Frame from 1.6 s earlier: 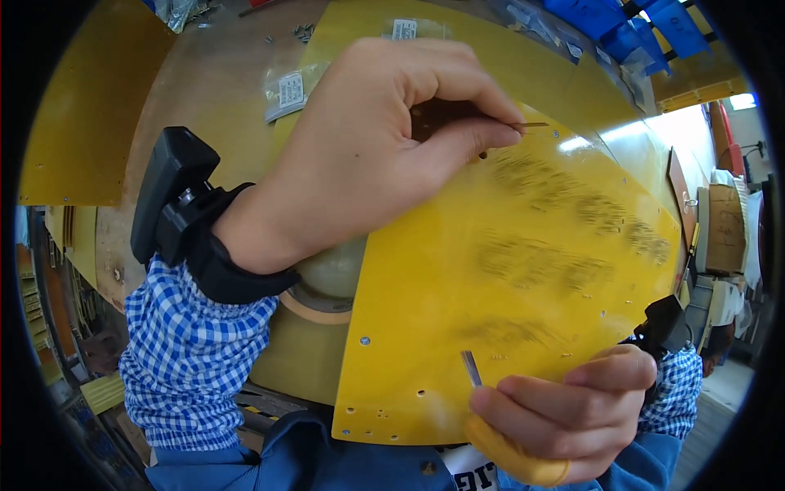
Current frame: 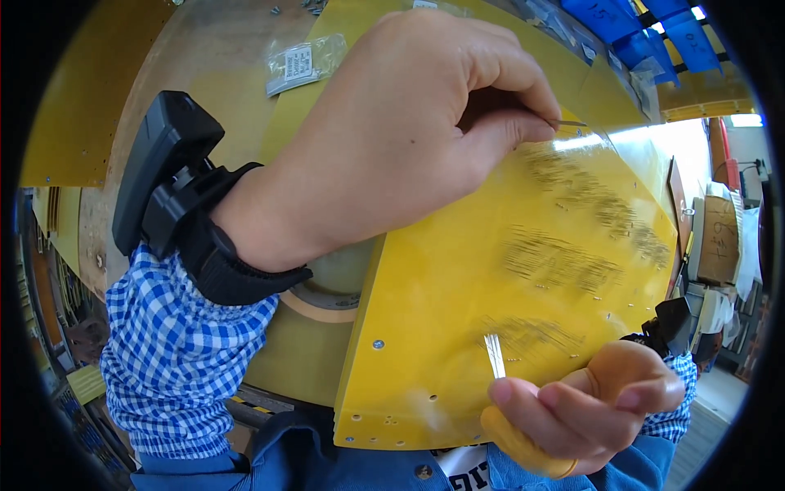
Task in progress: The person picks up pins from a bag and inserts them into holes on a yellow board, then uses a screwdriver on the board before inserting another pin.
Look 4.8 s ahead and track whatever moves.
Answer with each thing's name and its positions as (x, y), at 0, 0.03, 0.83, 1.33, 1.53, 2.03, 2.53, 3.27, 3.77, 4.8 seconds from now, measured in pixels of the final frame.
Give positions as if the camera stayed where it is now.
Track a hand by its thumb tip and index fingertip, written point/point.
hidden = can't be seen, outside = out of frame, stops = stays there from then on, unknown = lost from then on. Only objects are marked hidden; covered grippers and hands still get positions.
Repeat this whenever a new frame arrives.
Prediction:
bundle of thin silver pins: (494, 356) (495, 356) (488, 354) (490, 371) (490, 378) (496, 350) (493, 365) (497, 358) (500, 373) (497, 370)
left hand: (524, 126)/(540, 121) (526, 126)/(540, 122) (526, 123)/(543, 118) (527, 124)/(542, 120) (523, 122)/(539, 122) (515, 108)/(530, 104) (523, 122)/(544, 121) (521, 122)/(539, 120) stops
right hand: (503, 398)/(502, 399) (503, 400)/(502, 399) (498, 408)/(503, 399) (516, 436)/(499, 431) (524, 418)/(504, 423) (512, 398)/(499, 397) (510, 416)/(501, 413) (523, 408)/(513, 407) (529, 419)/(518, 413) (528, 416)/(505, 422)

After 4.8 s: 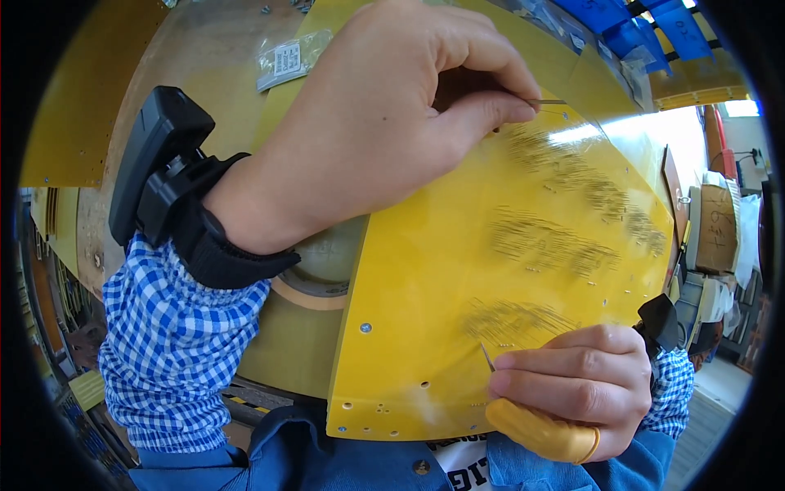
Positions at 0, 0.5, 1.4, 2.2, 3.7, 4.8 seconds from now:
bundle of thin silver pins: (487, 357) (487, 344) (491, 336) (486, 334) (493, 366) (485, 353)
right hand: (520, 405)/(496, 411) (500, 392)/(489, 390) (518, 391)/(500, 389) (507, 388)/(489, 385) (521, 407)/(507, 401) (510, 409)/(494, 404)

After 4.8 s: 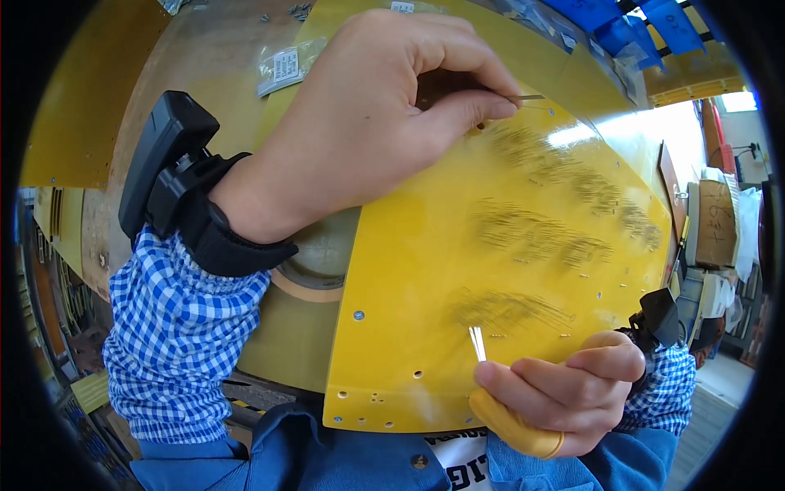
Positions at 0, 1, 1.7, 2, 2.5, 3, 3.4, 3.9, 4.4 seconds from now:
bundle of thin silver pins: (477, 344) (476, 342) (482, 353) (484, 325) (480, 336) (469, 354) (466, 327) (473, 333) hidden
left hand: (488, 108)/(502, 103) (489, 104)/(501, 100) (491, 107)/(503, 103) (496, 104)/(507, 97) (494, 107)/(505, 100) (500, 111)/(512, 103) (492, 107)/(503, 99) (491, 111)/(501, 104) (481, 102)/(484, 98)
right hand: (504, 400)/(488, 394) (505, 395)/(485, 400) (516, 397)/(495, 399) (505, 386)/(489, 388) (494, 394)/(480, 389) (501, 407)/(487, 398) (495, 389)/(479, 378) (498, 390)/(478, 385) (516, 401)/(489, 394)

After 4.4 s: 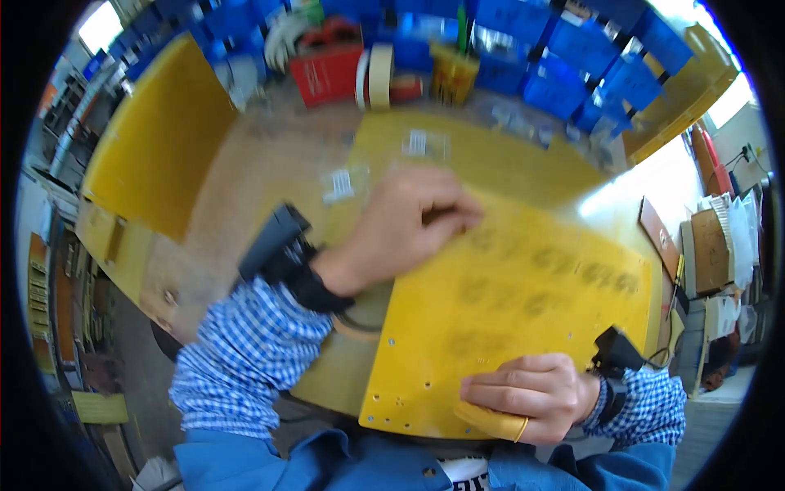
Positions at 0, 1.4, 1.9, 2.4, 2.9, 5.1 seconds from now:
left hand: (466, 220)/(468, 216) (525, 377)/(543, 342) outside/(643, 475) unknown
right hand: (491, 410)/(471, 404) (552, 385)/(568, 390) (551, 368)/(565, 373) (544, 354)/(554, 359) (544, 349)/(550, 359) (536, 366)/(542, 375)

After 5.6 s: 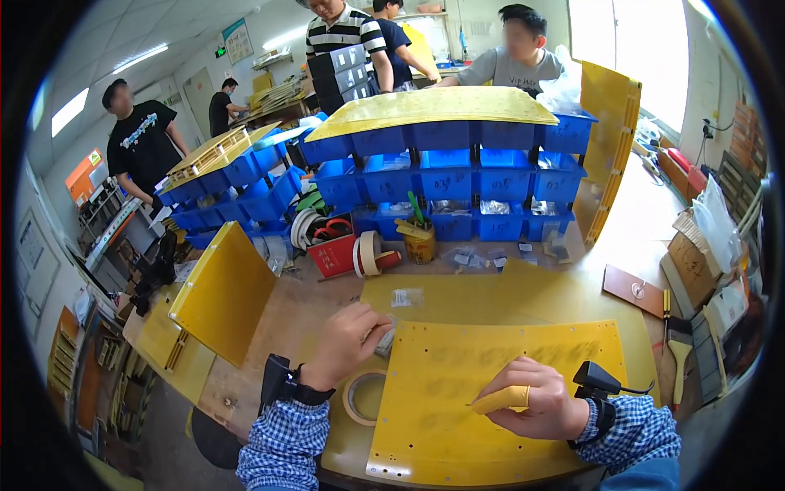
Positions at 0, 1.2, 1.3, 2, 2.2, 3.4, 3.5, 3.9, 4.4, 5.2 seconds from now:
bundle of thin silver pins: (469, 405) (470, 403) (469, 405) (472, 430) (472, 442) (458, 432) (463, 433) (467, 426) (471, 433) (474, 432)
left hand: (387, 327)/(383, 325) (402, 357)/(400, 327) stops
right hand: (485, 407)/(481, 410) (489, 405)/(482, 405) (488, 405)/(484, 408) (488, 456)/(481, 452) (491, 455)/(480, 452) (474, 446)/(465, 445) (475, 450)/(469, 450) (478, 445)/(468, 445) (486, 451)/(478, 452) (487, 450)/(481, 450)

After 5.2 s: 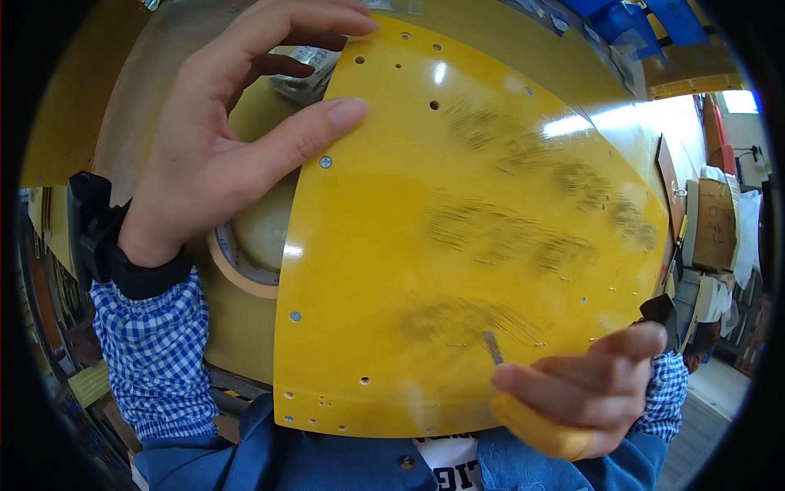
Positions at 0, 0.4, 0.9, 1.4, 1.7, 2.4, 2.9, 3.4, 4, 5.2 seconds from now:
bundle of thin silver pins: (493, 349) (496, 345) (492, 347) (492, 328) (506, 344) (502, 344) (503, 331) (499, 330) (501, 360) (477, 330)
right hand: (519, 407)/(508, 404) (512, 395)/(497, 396) (520, 400)/(507, 397) (521, 390)/(501, 390) (529, 393)/(514, 394) (530, 392)/(513, 394) (531, 384)/(522, 380) (525, 392)/(513, 387) (532, 405)/(521, 401) (498, 398)/(488, 391)

